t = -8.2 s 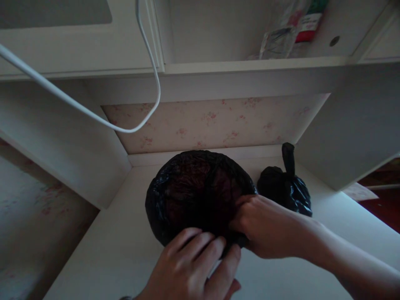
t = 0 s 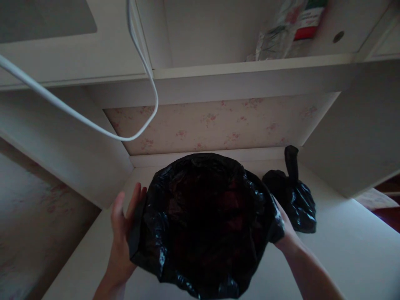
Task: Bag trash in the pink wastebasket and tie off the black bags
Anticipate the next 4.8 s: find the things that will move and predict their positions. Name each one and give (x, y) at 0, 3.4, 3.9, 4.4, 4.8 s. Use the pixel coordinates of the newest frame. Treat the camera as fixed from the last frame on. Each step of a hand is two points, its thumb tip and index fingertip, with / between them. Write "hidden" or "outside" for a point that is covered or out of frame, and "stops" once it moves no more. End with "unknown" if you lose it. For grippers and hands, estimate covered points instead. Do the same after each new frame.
empty black trash bag: (206, 225) hidden hidden (141, 195) (136, 202)
pink plastic wastebasket: hidden (208, 214) (219, 201) (230, 206) (218, 202)
right hand: (258, 207)/(250, 182) (240, 226)/(252, 247) (273, 203)/(268, 196) (270, 218)/(274, 215) (278, 225)/(275, 226)

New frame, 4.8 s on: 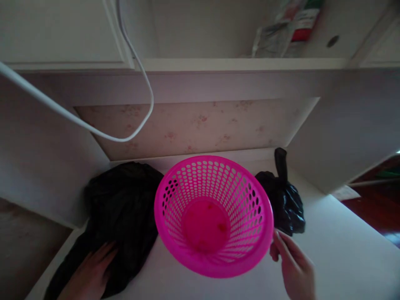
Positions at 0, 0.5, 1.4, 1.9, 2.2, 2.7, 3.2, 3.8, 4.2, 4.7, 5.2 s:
black bag with trash: (284, 200) (284, 200) hidden hidden hidden (176, 201) (197, 226) (211, 227) (209, 225) (210, 223) (206, 225)
left hand: (110, 267)/(122, 250) (155, 245)/(158, 237) (159, 244)/(163, 236) (160, 244)/(165, 236) (160, 244)/(165, 237) (159, 243)/(165, 237) (141, 238)/(146, 231) (200, 211)/(202, 200) (187, 198)/(189, 204) (196, 203)/(197, 197) (192, 203)/(192, 196)
right hand: (275, 234)/(270, 234) (273, 174)/(283, 174) unknown

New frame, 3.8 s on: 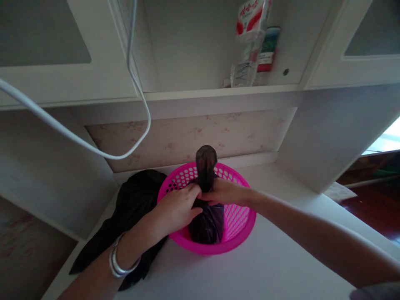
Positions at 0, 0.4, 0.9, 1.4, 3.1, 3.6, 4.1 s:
black bag with trash: (206, 212) (206, 212) (206, 210) (203, 209) (203, 226) (202, 221) (205, 215)
left hand: (200, 210)/(201, 201) (188, 199)/(190, 205) (196, 203)/(197, 198) (192, 202)/(192, 197) unknown
right hand: (200, 198)/(200, 201) (213, 196)/(210, 199) (206, 202)/(207, 201) (218, 195)/(212, 186) (297, 238)/(292, 250) (257, 228)/(249, 222) (252, 190)/(251, 182)

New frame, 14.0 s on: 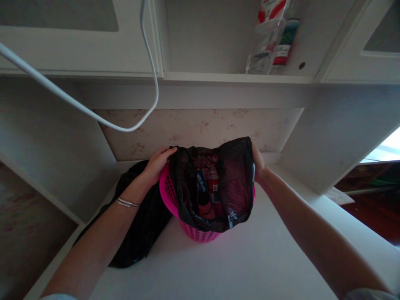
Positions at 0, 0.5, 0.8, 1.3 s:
left hand: (180, 150)/(178, 150) (176, 145)/(172, 139) (139, 163)/(139, 163) (147, 181)/(156, 177)

